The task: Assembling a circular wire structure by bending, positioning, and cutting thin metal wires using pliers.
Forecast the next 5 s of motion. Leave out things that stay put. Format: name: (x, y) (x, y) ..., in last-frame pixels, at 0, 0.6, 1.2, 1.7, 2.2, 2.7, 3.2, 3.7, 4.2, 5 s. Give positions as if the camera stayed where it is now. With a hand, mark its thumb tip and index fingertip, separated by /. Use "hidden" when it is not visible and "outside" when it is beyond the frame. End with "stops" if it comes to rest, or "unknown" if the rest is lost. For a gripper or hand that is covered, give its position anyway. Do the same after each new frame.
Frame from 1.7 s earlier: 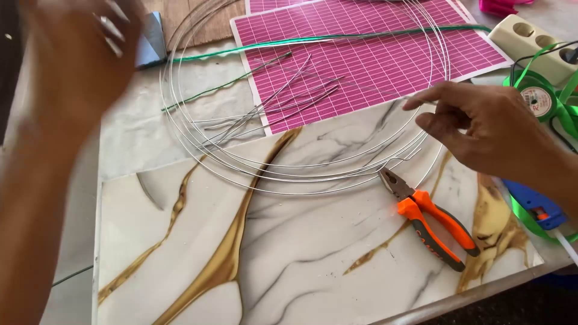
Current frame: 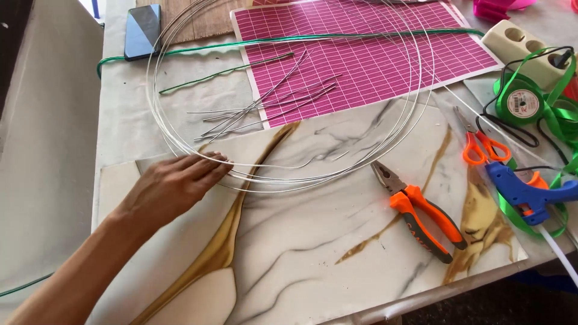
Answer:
coil of thin silver wire: (289, 88) (289, 94) (277, 88) (285, 88) stops
straight piece of silver wire: hidden (94, 136) (321, 195) (302, 192) (249, 166) (236, 169) (239, 178) (237, 174) (238, 172) (233, 172)
left hand: (218, 177)/(224, 173) (300, 238)/(318, 245) (196, 186)/(206, 159) (191, 165)/(192, 153) (186, 161)/(205, 141) (197, 183)/(220, 151) (224, 183)/(249, 153) (210, 172)/(216, 156) (210, 166)/(204, 152) (190, 172)/(201, 154)

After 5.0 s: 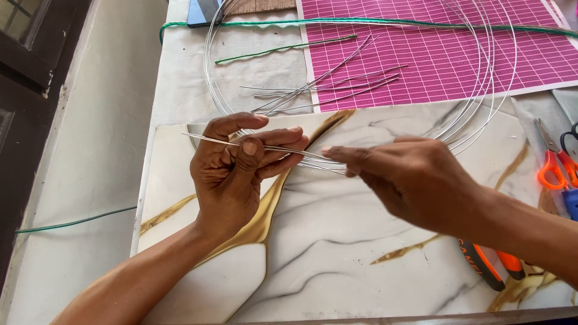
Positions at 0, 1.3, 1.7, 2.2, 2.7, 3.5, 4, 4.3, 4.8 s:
orange-handled pliers: (477, 248) (477, 248) (477, 248) (477, 248) (477, 248) (521, 210) (522, 208) (512, 210) (520, 209)
straight piece of silver wire: (289, 150) (290, 140) (304, 131) (309, 131) (314, 143) (310, 160) (312, 162) stops
left hand: (251, 142)/(262, 126) (225, 134)/(223, 124) (239, 122)/(257, 108) (397, 143)/(412, 124) (379, 137)/(400, 140) (371, 146)/(391, 146) (372, 148)/(389, 152) (380, 148)/(394, 149) (381, 147)/(393, 151)
right hand: (357, 167)/(334, 149) (431, 148)/(411, 142) (445, 132)/(425, 136) (445, 125)/(427, 126) (437, 213)/(484, 150) (489, 220)/(464, 218) (493, 233)/(460, 212) (501, 244)/(459, 229) (506, 236)/(469, 204)

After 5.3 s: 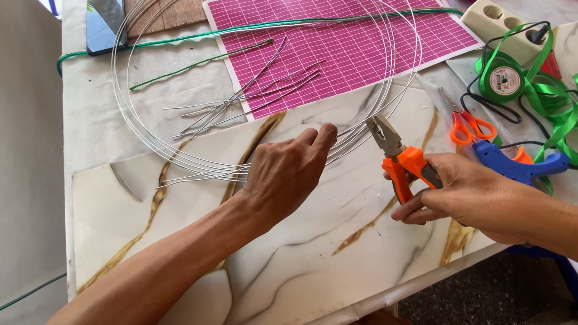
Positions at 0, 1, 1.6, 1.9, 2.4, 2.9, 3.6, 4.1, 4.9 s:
coil of thin silver wire: (265, 74) (267, 74) (266, 76) (267, 78) (267, 78) (271, 85) (270, 83) (277, 86) (269, 86)
orange-handled pliers: (407, 167) (395, 165) (393, 168) (396, 167) (397, 169) (407, 175) (416, 179) stops
straight piece of silver wire: (249, 175) (260, 179) (255, 178) (254, 170) (257, 180) (263, 193) (261, 175) (265, 196) (269, 193)
left hand: (308, 144)/(322, 143) (315, 157)/(332, 154) (314, 153)/(329, 157) (328, 150)/(331, 154) (338, 156)/(333, 162) (334, 168)/(340, 174) (350, 161)/(352, 166) (357, 170)/(347, 190) (351, 174)/(345, 186)
right hand: (419, 195)/(385, 183) (381, 175)/(379, 186) (389, 180)/(395, 188) (393, 184)/(396, 187) (378, 184)/(401, 199) (383, 191)/(413, 201) (391, 188)/(414, 214) (387, 193)/(416, 207) (402, 202)/(404, 208)

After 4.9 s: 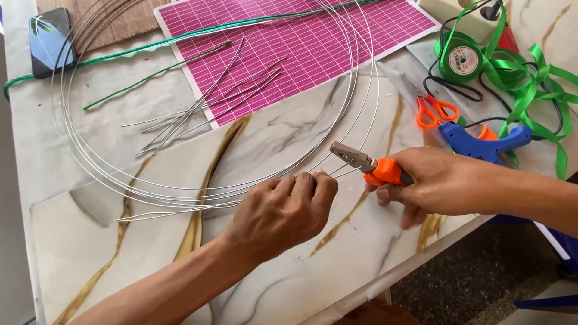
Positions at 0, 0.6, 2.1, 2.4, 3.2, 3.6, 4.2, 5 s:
coil of thin silver wire: (217, 95) (218, 92) (234, 83) (232, 85) (222, 91) stops
orange-handled pliers: (383, 172) (382, 174) (374, 174) (369, 175) (364, 186) (416, 168) (476, 196) (538, 239)
straight piece of silver wire: (235, 204) (231, 208) (239, 202) (236, 203) (234, 196) (243, 198) (324, 274) (385, 298)
slightly curved piece of silver wire: hidden hidden hidden hidden (233, 198) (237, 202) (227, 108) (212, 128)
left hand: (316, 174)/(312, 187) (318, 170)/(315, 189) (325, 173)/(307, 211) (324, 173)/(307, 215) (311, 172)/(304, 181) (332, 187)/(318, 195) (227, 33)/(227, 46) (384, 113)/(389, 123)
right hand: (374, 195)/(377, 200) (399, 202)/(375, 199) (353, 185)/(345, 189) (343, 186)/(338, 189) (354, 198)/(333, 208) (377, 178)/(367, 172) (443, 220)/(431, 217) (493, 266)/(472, 262)

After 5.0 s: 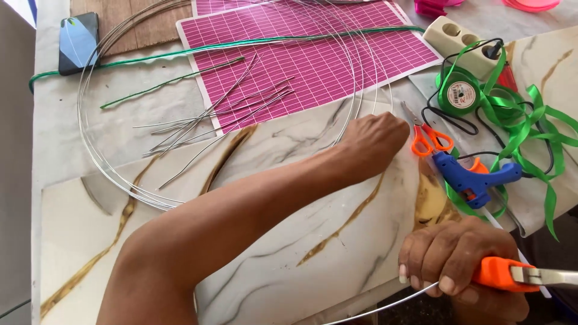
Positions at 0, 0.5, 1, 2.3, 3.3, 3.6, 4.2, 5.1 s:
coil of thin silver wire: (230, 104) (215, 118) (205, 129) (214, 122) (217, 121) (216, 123) (224, 126) (229, 131)
orange-handled pliers: (504, 274) (478, 246) (471, 182) (345, 54) (353, 65) (367, 59) (370, 72) (394, 32)
straight piece of silver wire: (361, 315) (307, 294) hidden (308, 245) (275, 192) (271, 198) (185, 181) (65, 158)
left hand: (384, 138)/(388, 148) (361, 175)/(361, 173) (335, 204)/(338, 212) (327, 195)/(346, 187) (298, 147)/(301, 139) (303, 151)/(305, 145) (145, 175)/(116, 155) (92, 195)/(71, 183)
right hand: (461, 296)/(444, 290) (433, 261)/(425, 254) (411, 177)/(422, 171) (339, 78)/(344, 72) (355, 81)/(368, 81) (363, 82)/(375, 81) (365, 88)/(383, 89) (372, 45)/(380, 45)

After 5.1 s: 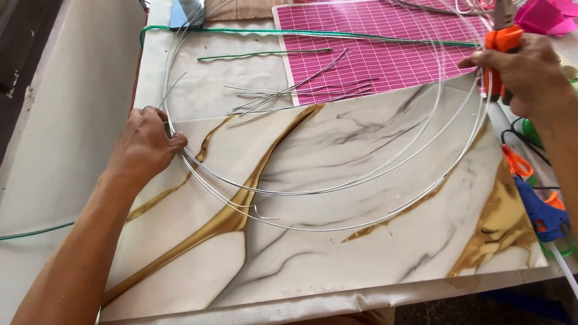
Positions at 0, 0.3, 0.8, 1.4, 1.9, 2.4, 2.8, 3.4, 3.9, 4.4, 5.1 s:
coil of thin silver wire: (321, 104) (357, 112) (375, 130) (384, 124) (358, 113) (356, 119) (362, 118) (369, 116) (367, 118) (359, 119) (361, 121)
orange-handled pliers: (501, 43) (560, 45) outside (571, 224) (502, 221) (498, 222) (491, 218) (540, 191) (548, 201) (515, 209) (475, 243)
straight piece of silver wire: (168, 99) (186, 116) (196, 83) (232, 121) (270, 162) (251, 226) (298, 251) (292, 204) (379, 190) (359, 187) (345, 172)
left hand: (181, 137)/(165, 123) (196, 149)/(183, 119) (188, 136)/(183, 96) (254, 10)/(238, 2) (272, 173)/(272, 168) (287, 219)/(296, 222) (321, 249)/(310, 257) (339, 220)/(317, 226) (399, 204)/(390, 200) (364, 174)/(364, 192) (350, 161)/(370, 175)
right hand: (472, 52)/(480, 54) (530, 50)/(514, 56) outside/(572, 85) (538, 214)/(530, 202) (475, 223)/(461, 201) (466, 224)/(457, 201) (471, 228)/(465, 205) (492, 193)/(515, 178) (497, 195)/(504, 179) (474, 191)/(506, 180) (454, 234)/(442, 206)

